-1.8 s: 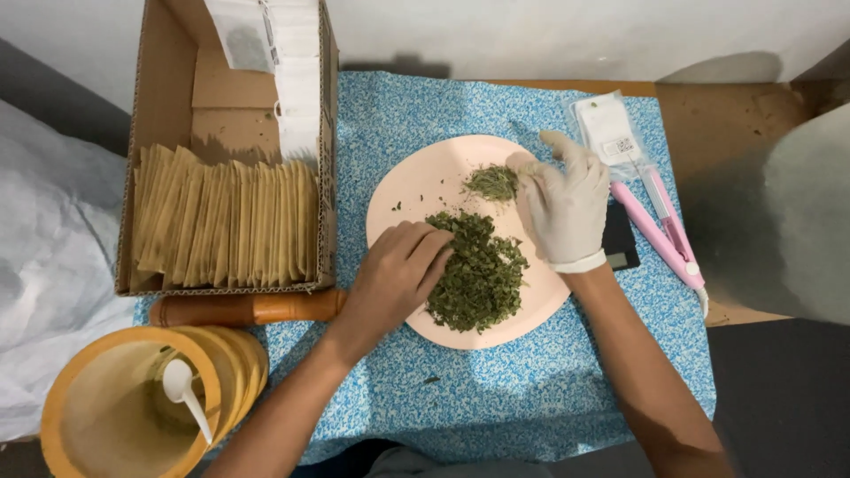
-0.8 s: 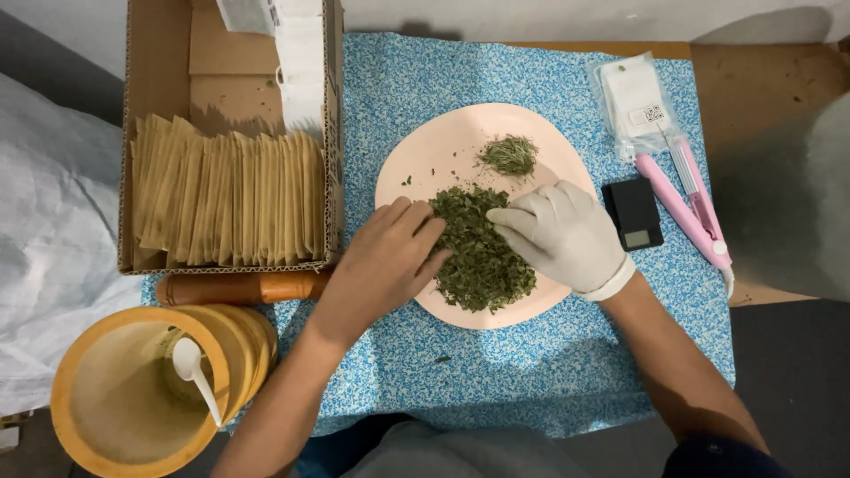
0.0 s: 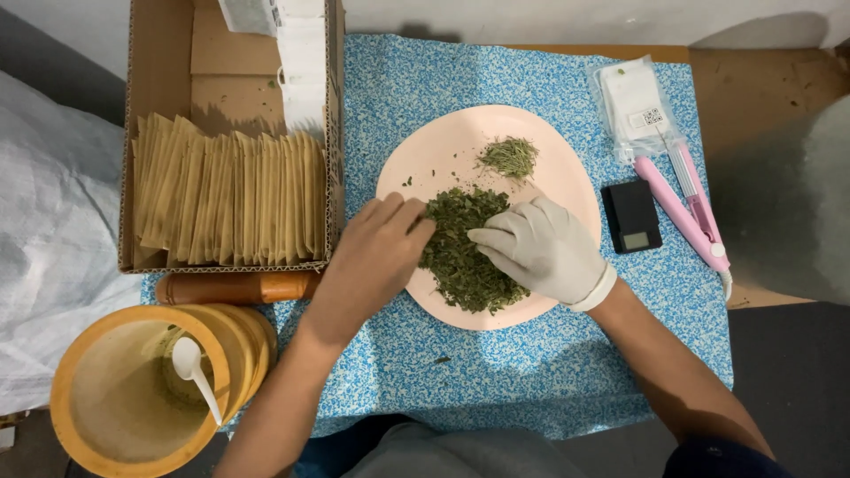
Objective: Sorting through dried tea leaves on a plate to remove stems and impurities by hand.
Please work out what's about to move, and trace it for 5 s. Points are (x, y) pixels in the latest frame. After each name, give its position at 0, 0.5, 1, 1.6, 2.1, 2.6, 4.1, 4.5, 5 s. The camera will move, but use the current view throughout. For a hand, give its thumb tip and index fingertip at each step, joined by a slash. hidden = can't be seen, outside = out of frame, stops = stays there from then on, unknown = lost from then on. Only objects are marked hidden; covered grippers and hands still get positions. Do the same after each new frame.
left hand: (416, 238)/(431, 229) (409, 251)/(421, 245) (414, 246)/(421, 244) (413, 246)/(429, 235) (423, 242)/(446, 222) (418, 234)/(432, 217) (460, 248)/(466, 246) (460, 244)/(464, 246) (462, 235)/(470, 237)
right hand: (479, 240)/(478, 236) (477, 241)/(476, 235) (451, 235)/(451, 226) (461, 238)/(462, 231) (472, 239)/(472, 232) (473, 238)/(474, 235) stops

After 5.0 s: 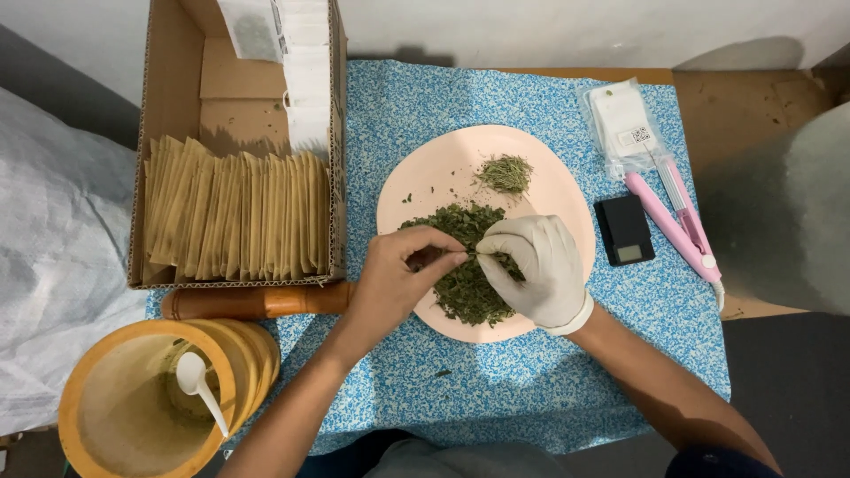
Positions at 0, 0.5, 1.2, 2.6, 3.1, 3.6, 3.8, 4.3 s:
small tea stem: (471, 252) (474, 253) (476, 255) (483, 235) hidden hidden hidden hidden
right hand: (476, 248)/(475, 249) (474, 253)/(472, 251) (473, 256)/(469, 252) (481, 235)/(480, 229) (531, 179)/(538, 166) (475, 254)/(473, 229) (473, 253)/(468, 240) (481, 239)/(476, 233)

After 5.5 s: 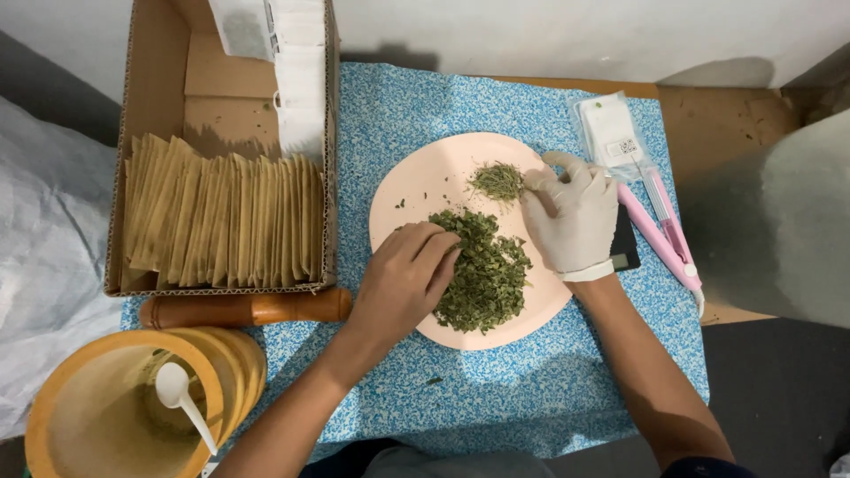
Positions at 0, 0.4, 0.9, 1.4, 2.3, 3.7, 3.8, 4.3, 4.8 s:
pile of dried tea leaves: (477, 271) (476, 271) (459, 272) (460, 263) (459, 264) (464, 266) stops
left hand: (457, 255)/(460, 244) (447, 268)/(460, 264) (420, 244)/(430, 239) (444, 282)/(449, 279) (464, 302)/(462, 302) (456, 279)/(449, 293) (456, 281)/(449, 294) (463, 281)/(451, 296) (458, 277)/(446, 282)
right hand: (529, 192)/(529, 186) (509, 225)/(504, 231) (458, 269)/(454, 261) (474, 319)/(481, 301) (472, 301)/(482, 297) (476, 298)/(479, 291) (476, 284)/(486, 284) (470, 280)/(467, 276) (497, 232)/(494, 235)

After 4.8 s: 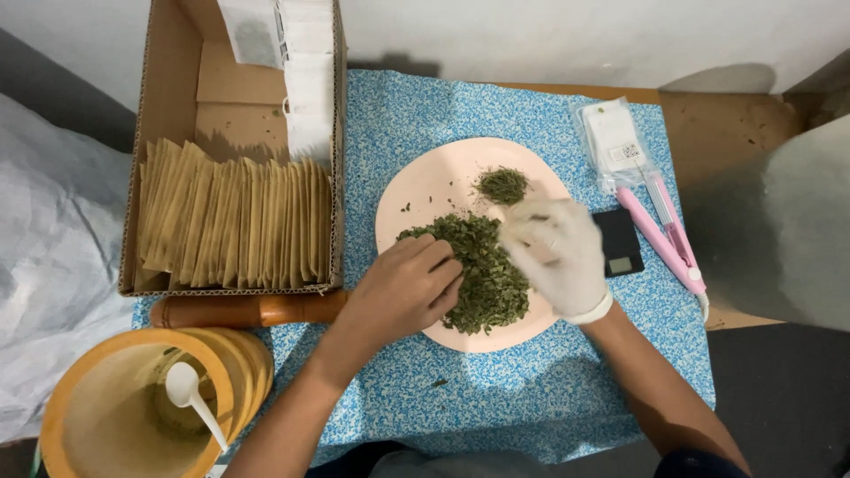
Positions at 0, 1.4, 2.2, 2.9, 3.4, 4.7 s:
left hand: (462, 278)/(450, 284) (442, 280)/(447, 273) (445, 264)/(445, 264) (448, 262)/(446, 264) (447, 262)/(445, 265) (465, 269)/(468, 270)
right hand: (500, 234)/(497, 238) (476, 266)/(481, 258) (467, 273)/(468, 252) (479, 260)/(477, 253) (479, 259)/(479, 252) (474, 265)/(473, 259)

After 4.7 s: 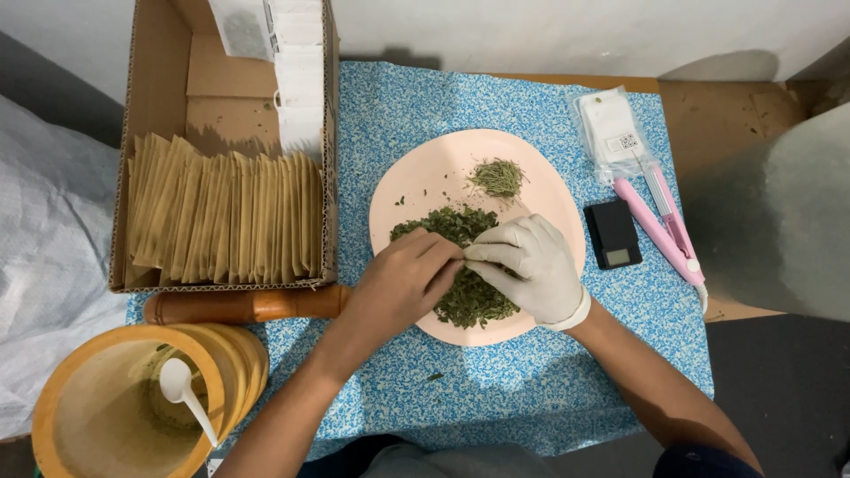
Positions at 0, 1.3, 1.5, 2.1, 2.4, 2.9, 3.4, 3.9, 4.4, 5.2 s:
small tea stem: (464, 258) (499, 216) (514, 191) hidden hidden hidden hidden hidden hidden hidden
left hand: (459, 263)/(463, 264) (452, 259)/(446, 262) (455, 262)/(448, 261) (461, 265)/(464, 249) (446, 257)/(453, 250) (431, 254)/(440, 249) (432, 252)/(441, 253) (432, 252)/(436, 251) (428, 247)/(438, 240) (427, 273)/(431, 271)
right hand: (469, 259)/(469, 253) (502, 216)/(510, 214) (522, 191)/(530, 195) (521, 179)/(525, 180) (529, 178)/(529, 177) (485, 237)/(477, 229) (459, 251)/(456, 245) (463, 248)/(463, 244) (465, 251)/(460, 245) (465, 255)/(464, 252)

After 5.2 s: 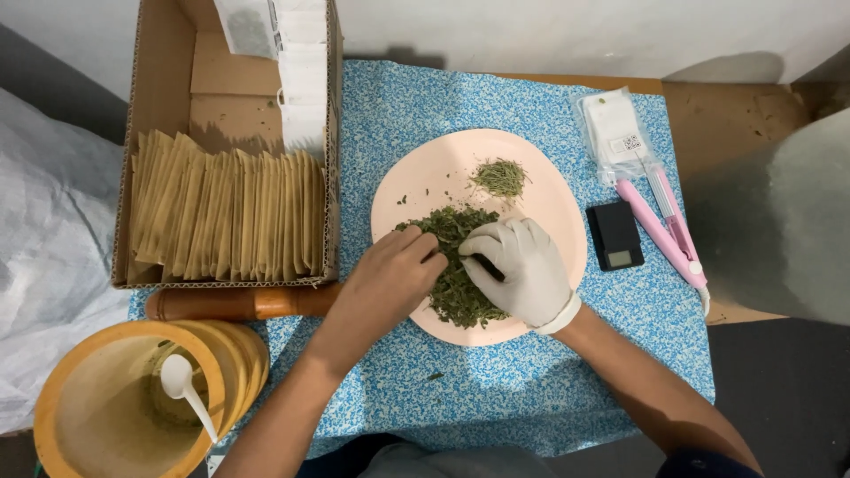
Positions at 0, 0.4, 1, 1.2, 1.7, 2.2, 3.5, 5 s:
left hand: (429, 273)/(432, 271) (437, 268)/(439, 269) (446, 266)/(449, 268) (445, 264)/(451, 267) (445, 258)/(454, 255) (450, 254)/(458, 255) (457, 253)/(466, 255) (461, 252)/(464, 255)

